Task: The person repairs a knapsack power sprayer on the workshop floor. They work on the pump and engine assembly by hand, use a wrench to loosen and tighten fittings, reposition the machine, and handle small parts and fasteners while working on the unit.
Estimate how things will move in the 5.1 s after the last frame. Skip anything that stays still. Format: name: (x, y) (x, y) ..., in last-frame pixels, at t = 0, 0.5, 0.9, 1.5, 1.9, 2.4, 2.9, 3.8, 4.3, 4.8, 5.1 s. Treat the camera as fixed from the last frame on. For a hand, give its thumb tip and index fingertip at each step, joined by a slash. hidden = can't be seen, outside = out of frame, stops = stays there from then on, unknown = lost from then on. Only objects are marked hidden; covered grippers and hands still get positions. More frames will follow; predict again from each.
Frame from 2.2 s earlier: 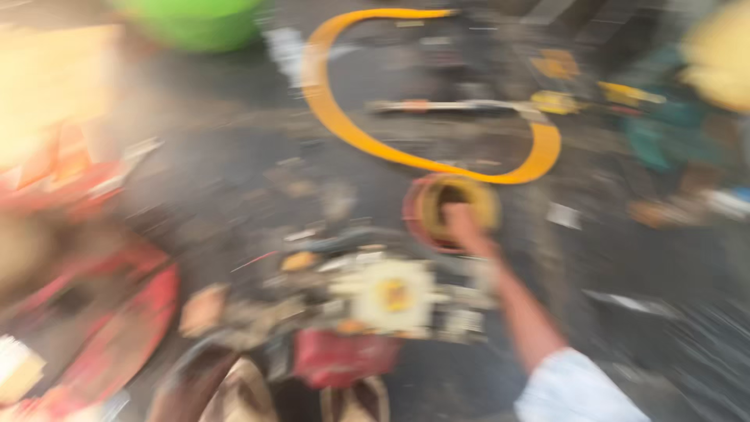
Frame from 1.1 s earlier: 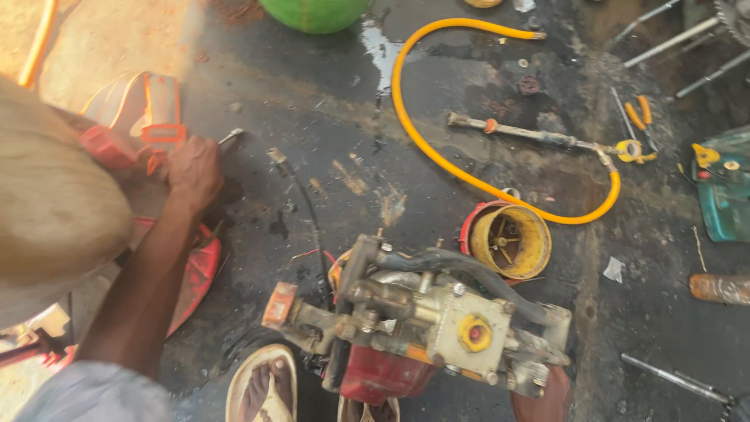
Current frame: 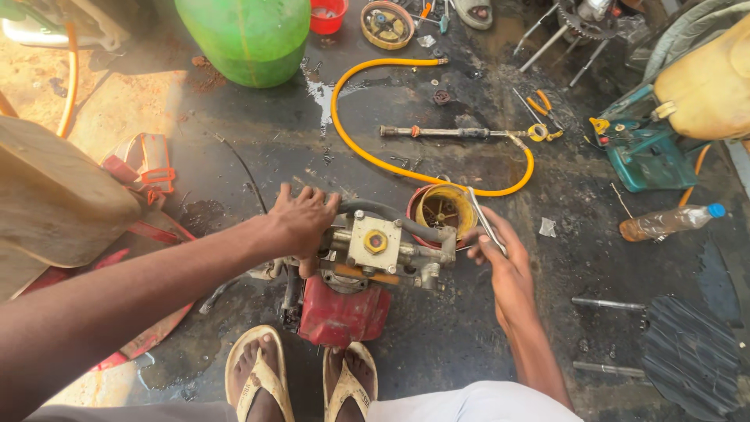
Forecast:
small silver open-end wrench: (486, 222) (422, 255) (413, 264) (338, 238) (366, 286) (342, 323) (272, 327) (256, 346) (267, 313) (285, 324) (299, 332)
metal pump assembly with black hose: (373, 244) (351, 257) (316, 255) (262, 239) (289, 254) (285, 260) (285, 251) (278, 261) stops
small engine with red cover and yellow fuel tank: (343, 300) (299, 283) (276, 260) (296, 276) (328, 287) (327, 280) (324, 272) stops
left hand: (308, 278)/(337, 197) (322, 217)/(370, 208) (316, 201)/(369, 220) (306, 264)/(256, 180) (320, 294)/(285, 195) (291, 332)/(239, 224) (276, 315)/(243, 216) (272, 322)/(235, 229) (273, 317)/(234, 227) (277, 312)/(238, 224) (273, 306)/(239, 224)
right hand: (481, 236)/(475, 210) (427, 273)/(419, 248) (400, 283)/(391, 265) (315, 262)/(324, 239) (379, 302)/(379, 277) (346, 330)/(340, 323) (257, 331)/(262, 311) (255, 315)/(237, 333) (242, 320)/(233, 326) (238, 310)/(236, 311) (266, 304)/(262, 322)

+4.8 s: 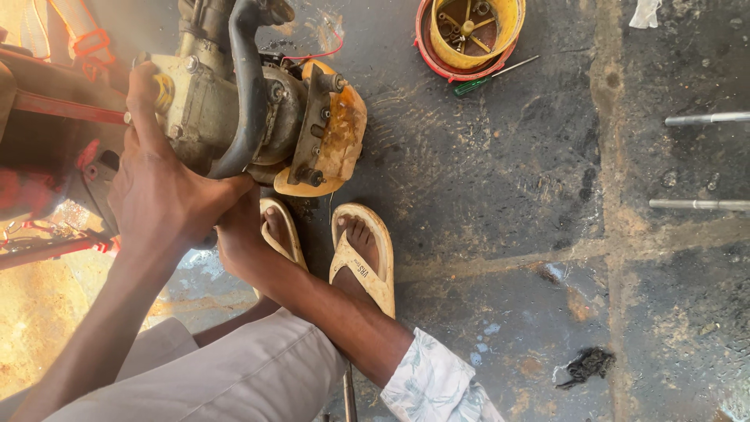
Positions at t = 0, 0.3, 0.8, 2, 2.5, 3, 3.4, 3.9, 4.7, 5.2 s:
small silver open-end wrench: (261, 194) (271, 200) (291, 214) hidden (224, 223) (216, 209) (314, 190) (244, 205) (298, 199) (235, 209)
metal pump assembly with black hose: (202, 105) (203, 106) (187, 112) (193, 103) (200, 104) stops
small engine with red cover and yellow fuel tank: (293, 123) (292, 123) (280, 137) (281, 139) (284, 141) (285, 141) (282, 140) (287, 137) (291, 133) (291, 144)
left hand: (247, 179)/(132, 63) (240, 172)/(132, 62) (200, 190)/(138, 66) (223, 186)/(145, 59) (221, 188)/(150, 60) (218, 185)/(155, 63) (225, 183)/(155, 66) (224, 184)/(153, 72) (228, 181)/(157, 69) (230, 185)/(157, 60)
right hand: (227, 184)/(227, 185) (251, 173)/(252, 194) (303, 197)/(293, 234) (198, 180)/(191, 171) (225, 195)/(227, 182) (229, 190)/(222, 164) (314, 184)/(307, 189) (240, 187)/(242, 182) (302, 195)/(301, 193) (240, 184)/(246, 177)

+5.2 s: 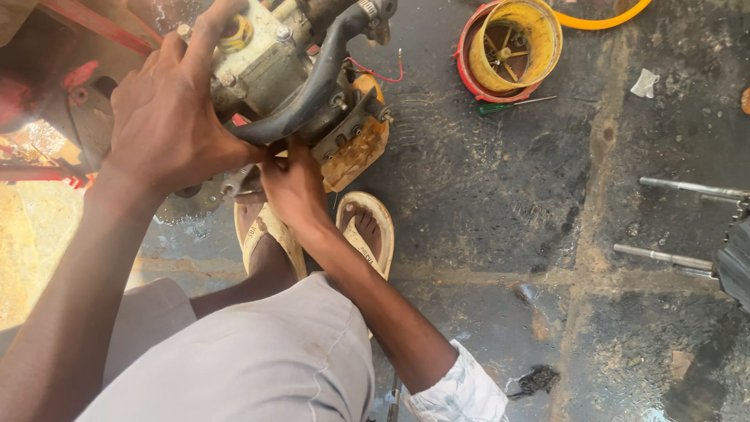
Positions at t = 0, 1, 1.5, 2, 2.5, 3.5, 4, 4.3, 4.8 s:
small silver open-end wrench: (246, 175) (426, 177) stops
metal pump assembly with black hose: (267, 61) (274, 55) (262, 23) (275, 26) (290, 30) (297, 22) (291, 19) (301, 20) (280, 18)
small engine with red cover and yellow fuel tank: (340, 123) (323, 127) (284, 130) (294, 128) (303, 133) (304, 133) (305, 131) (308, 133) (292, 136)
left hand: (265, 150)/(234, 4) (262, 140)/outside (184, 84)/outside (286, 118)/(275, 99) (287, 120)/(279, 102) (283, 104)/(277, 84) stops
right hand: (260, 150)/(264, 145) (431, 176)/(435, 172) (331, 117)/outside (347, 114)/outside (357, 118)/outside (350, 115)/(353, 0) (349, 114)/(352, 3) (366, 102)/outside (298, 100)/outside

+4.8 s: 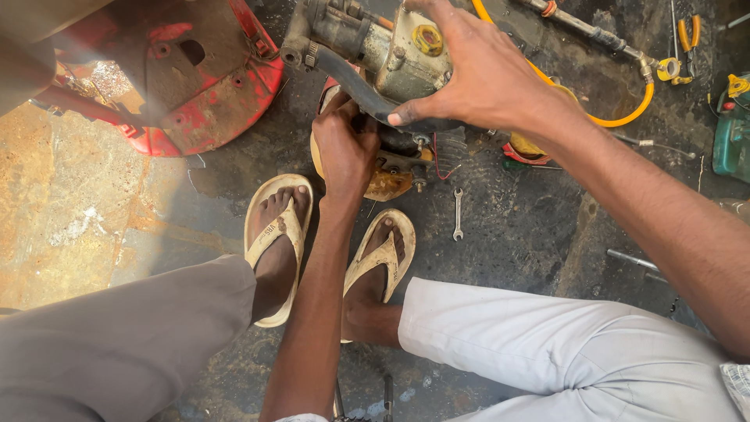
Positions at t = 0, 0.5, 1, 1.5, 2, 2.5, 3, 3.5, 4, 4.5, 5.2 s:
metal pump assembly with black hose: (412, 59) (428, 68) (422, 58) (416, 63) (410, 61) (413, 63) (400, 59) (406, 55) stops
right hand: (401, 124)/outside (411, 128)/outside (406, 124)/outside (403, 125)/outside (394, 124)/outside (390, 123)/outside (392, 119)/outside (394, 111)/outside (394, 109)/outside (394, 115)/outside (392, 119)/outside

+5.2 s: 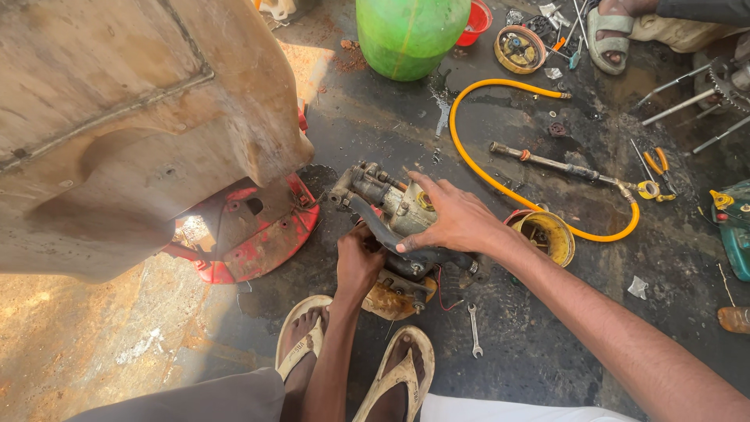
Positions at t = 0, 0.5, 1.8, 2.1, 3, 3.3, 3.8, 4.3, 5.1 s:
metal pump assembly with black hose: (410, 209) (411, 211) (411, 212) (409, 211) (408, 210) (408, 214) (414, 221) (436, 231) (433, 226)
small engine with red cover and yellow fuel tank: (398, 274) (398, 276) (393, 277) (390, 275) (386, 276) (366, 266) (359, 260) (375, 256) (397, 242)
small metal bolt: hidden hidden hidden hidden hidden (332, 240) (308, 248) (382, 189) (450, 191)
left hand: (386, 245)/(385, 232) (385, 245)/(388, 230) (388, 248)/(387, 231) (391, 248)/(389, 232) (392, 244)/(387, 225) (346, 231)/(345, 227) (305, 232)/(323, 243) (378, 188)/(380, 182) (375, 194)/(371, 185)
right hand: (403, 253)/(413, 170) (401, 255)/(412, 170) (405, 256)/(415, 171) (405, 254)/(415, 170) (407, 253)/(417, 170) (411, 251)/(420, 170) (428, 276)/(434, 182) (446, 297)/(453, 204) (438, 300)/(445, 220)

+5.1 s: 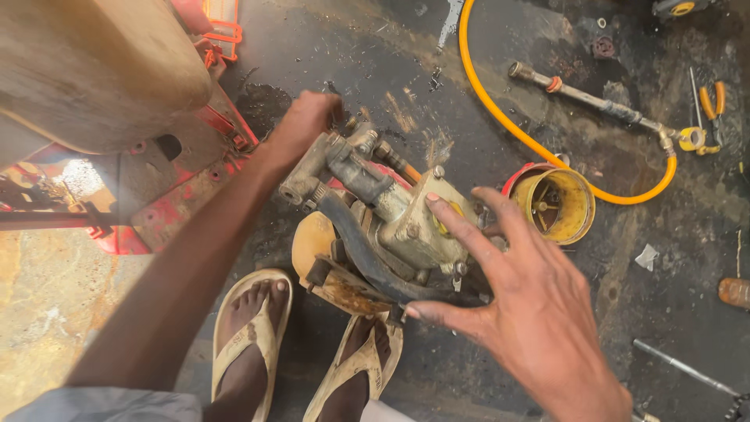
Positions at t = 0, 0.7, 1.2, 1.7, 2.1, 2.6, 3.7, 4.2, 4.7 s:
metal pump assembly with black hose: (422, 225) (491, 295) (419, 227) (428, 222) (439, 224) (567, 268) (519, 323) (505, 344) (512, 339)
small engine with red cover and yellow fuel tank: (357, 258) (426, 328) (371, 282) (362, 271) (361, 273) (379, 304) (378, 239) (377, 238) (372, 247)
small metal bolt: (453, 147) (691, 213) (547, 208) hidden hidden hidden hidden hidden hidden
left hand: (348, 129)/(342, 113) (665, 254)/(733, 189) (317, 213)/(383, 159) (316, 228)/(394, 160) (323, 215)/(395, 155) (431, 173)/(557, 105) (339, 256)/(307, 214) (333, 264)/(283, 237) (317, 276)/(291, 243)
right hand: (419, 317)/(441, 199) outside/(710, 175) (543, 205)/(545, 199) (446, 334)/(476, 201) (451, 297)/(472, 214) (539, 351)/(580, 279) (511, 372)/(557, 341) (474, 379)/(545, 354) (458, 215)/(442, 209)

